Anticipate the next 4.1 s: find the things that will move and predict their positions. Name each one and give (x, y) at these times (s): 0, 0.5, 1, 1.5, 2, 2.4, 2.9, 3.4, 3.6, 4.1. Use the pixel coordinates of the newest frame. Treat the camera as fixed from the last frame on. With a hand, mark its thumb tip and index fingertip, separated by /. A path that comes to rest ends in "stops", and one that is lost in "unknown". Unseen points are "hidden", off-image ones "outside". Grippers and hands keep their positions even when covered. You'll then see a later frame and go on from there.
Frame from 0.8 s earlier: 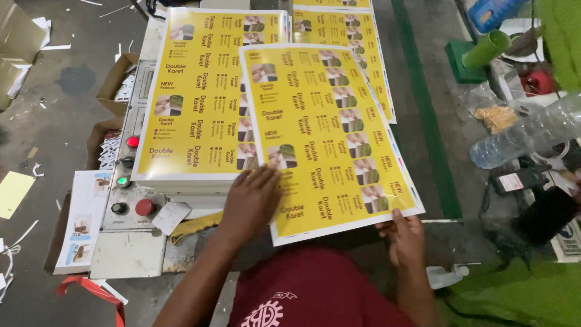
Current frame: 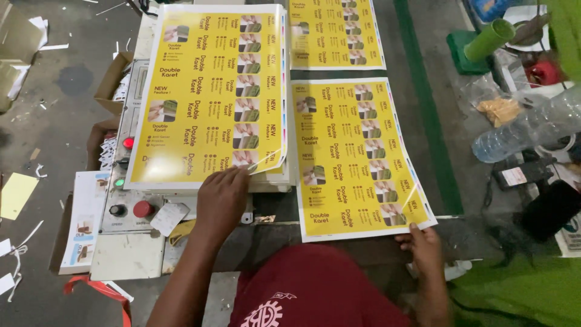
yellow printed label sheet: (356, 156) (346, 122) outside stops
yellow printed label sheet: (213, 93) (212, 99) (260, 139) (321, 146) (366, 157) (353, 131) (349, 14) stops
yellow printed label sheet: hidden hidden (209, 94) (209, 94) (209, 94) (219, 96) (234, 117) (300, 136) (327, 142) (362, 159)
left hand: (244, 182)/(245, 174) (240, 185)/(242, 175) (321, 225)/(321, 210) (274, 193)/(273, 179) (246, 192)/(240, 169) (240, 188)/(243, 174) (273, 198)/(272, 185) (316, 220)/(316, 201) (268, 196)/(263, 179) (237, 192)/(234, 171)
right hand: (412, 225)/(407, 222) (394, 188)/(393, 184) (339, 220)/(330, 211) (399, 209)/(396, 203) (420, 225)/(417, 221) (395, 195)/(390, 194) (372, 205)/(368, 195) (365, 204)/(358, 199) (394, 208)/(389, 203) (414, 227)/(411, 222)

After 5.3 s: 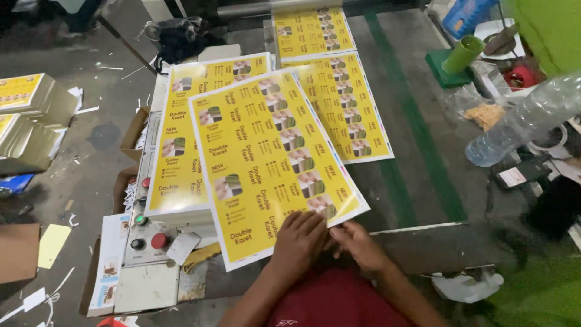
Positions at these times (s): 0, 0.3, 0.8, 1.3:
yellow printed label sheet: (271, 163) (313, 164) (374, 166) (364, 145)
yellow printed label sheet: (183, 136) (183, 136) (183, 136) (240, 120)
left hand: (321, 233)/(321, 219) (299, 231)/(297, 215) (263, 210)/(244, 189) (247, 208)/(246, 193)
right hand: (336, 230)/(327, 225) (370, 224)/(365, 219) (413, 239)/(408, 236) (383, 214)/(378, 211)

